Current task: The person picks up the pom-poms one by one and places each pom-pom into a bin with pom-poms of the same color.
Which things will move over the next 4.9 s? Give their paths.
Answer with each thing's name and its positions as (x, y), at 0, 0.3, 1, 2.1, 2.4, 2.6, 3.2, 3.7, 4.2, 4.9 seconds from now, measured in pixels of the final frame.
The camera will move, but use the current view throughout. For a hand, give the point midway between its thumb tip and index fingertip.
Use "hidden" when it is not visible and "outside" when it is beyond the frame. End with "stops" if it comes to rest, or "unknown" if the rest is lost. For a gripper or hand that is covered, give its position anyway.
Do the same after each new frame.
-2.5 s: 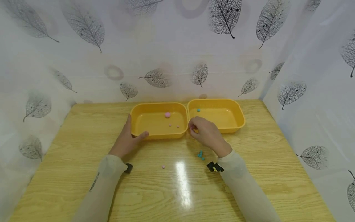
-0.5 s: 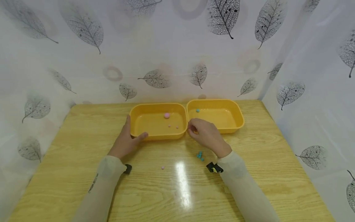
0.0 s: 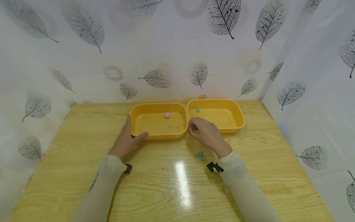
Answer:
right hand: (189, 130) (189, 131) (189, 129) (173, 126) (175, 124) (176, 123) (189, 123) (192, 125) (190, 128) (188, 131)

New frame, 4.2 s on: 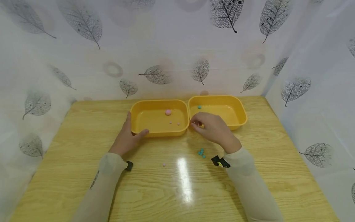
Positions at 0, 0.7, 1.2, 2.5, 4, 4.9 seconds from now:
tiny pink pom-pom: (164, 165) (164, 165) (164, 165) hidden (193, 123) (192, 124)
right hand: (191, 125) (189, 129) (186, 131) (168, 167) (193, 126) (192, 125)

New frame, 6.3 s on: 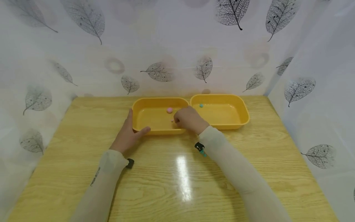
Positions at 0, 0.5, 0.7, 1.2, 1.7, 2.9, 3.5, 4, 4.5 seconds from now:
yellow plastic bin: (161, 116) (161, 116) (161, 116) (161, 116) (161, 116) (161, 115) (148, 114) (139, 114) (135, 114)
right hand: (177, 123) (184, 118) (193, 120) (208, 121) (206, 123) stops

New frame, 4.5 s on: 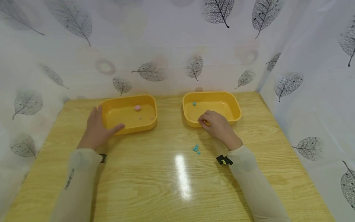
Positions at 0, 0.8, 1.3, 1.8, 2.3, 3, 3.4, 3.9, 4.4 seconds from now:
yellow plastic bin: (212, 109) (209, 111) (203, 112) (200, 113) stops
left hand: (111, 114) (178, 133) (180, 129) (177, 128) (176, 127) stops
right hand: (199, 123) (195, 125) (189, 128) (187, 129) (193, 128) (199, 145) (196, 146) stops

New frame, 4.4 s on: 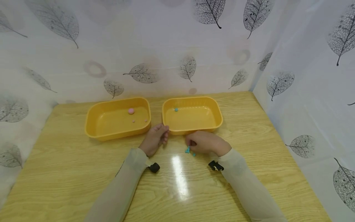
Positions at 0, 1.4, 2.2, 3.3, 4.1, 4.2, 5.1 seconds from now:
right hand: (189, 148) (191, 145) (194, 126) (198, 121) (199, 116) (197, 112) (191, 112)

